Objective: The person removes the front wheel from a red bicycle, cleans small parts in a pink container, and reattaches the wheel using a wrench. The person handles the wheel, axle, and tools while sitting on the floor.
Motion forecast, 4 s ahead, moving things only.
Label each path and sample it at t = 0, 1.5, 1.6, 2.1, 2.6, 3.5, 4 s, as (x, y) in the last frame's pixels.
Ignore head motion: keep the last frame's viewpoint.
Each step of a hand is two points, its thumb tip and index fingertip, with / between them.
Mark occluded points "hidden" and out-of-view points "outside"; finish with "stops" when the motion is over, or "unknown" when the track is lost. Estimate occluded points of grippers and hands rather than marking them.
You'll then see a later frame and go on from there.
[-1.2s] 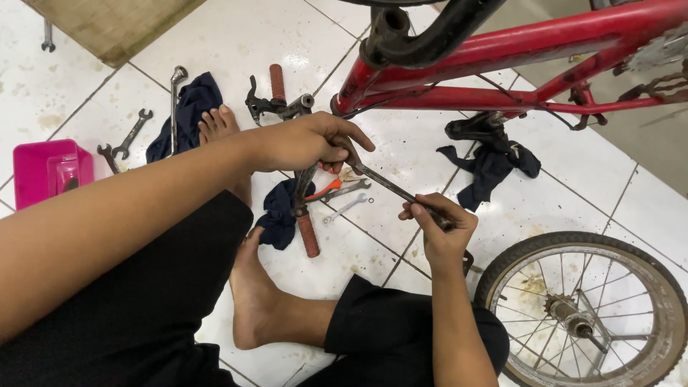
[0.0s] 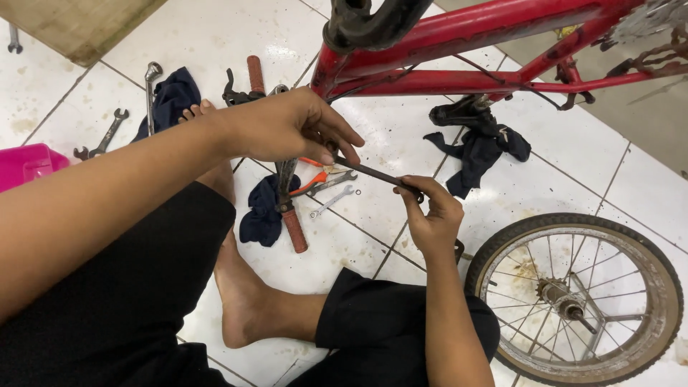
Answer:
long offset ring wrench: (374, 174) outside outside outside outside (522, 110) (400, 118)
left hand: (324, 160)/(359, 145) (327, 76)/(316, 39) (322, 75)/(315, 44) (321, 75)/(312, 40) (319, 74)/(308, 33) (272, 96)/(347, 19) (284, 13)/(331, 24)
right hand: (400, 187)/(403, 182) (346, 44)/outside (339, 45)/outside (286, 48)/outside (313, 33)/outside (476, 57)/(473, 74) (390, 176)/(428, 81)

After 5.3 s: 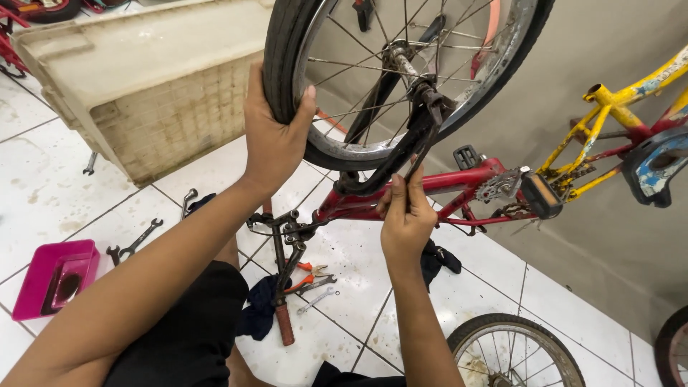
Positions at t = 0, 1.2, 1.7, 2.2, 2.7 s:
long offset ring wrench: (424, 148) (388, 289) (389, 292) (393, 295) (405, 295)
left hand: (312, 90)/(298, 66) (362, 288)/(374, 285) (381, 296)/(384, 300) (387, 298)/(393, 304) (402, 291)/(408, 302)
right hand: (395, 180)/(410, 154) (390, 295)/(391, 290) (412, 310)/(410, 295) (484, 334)/(486, 327) (428, 382)/(456, 370)

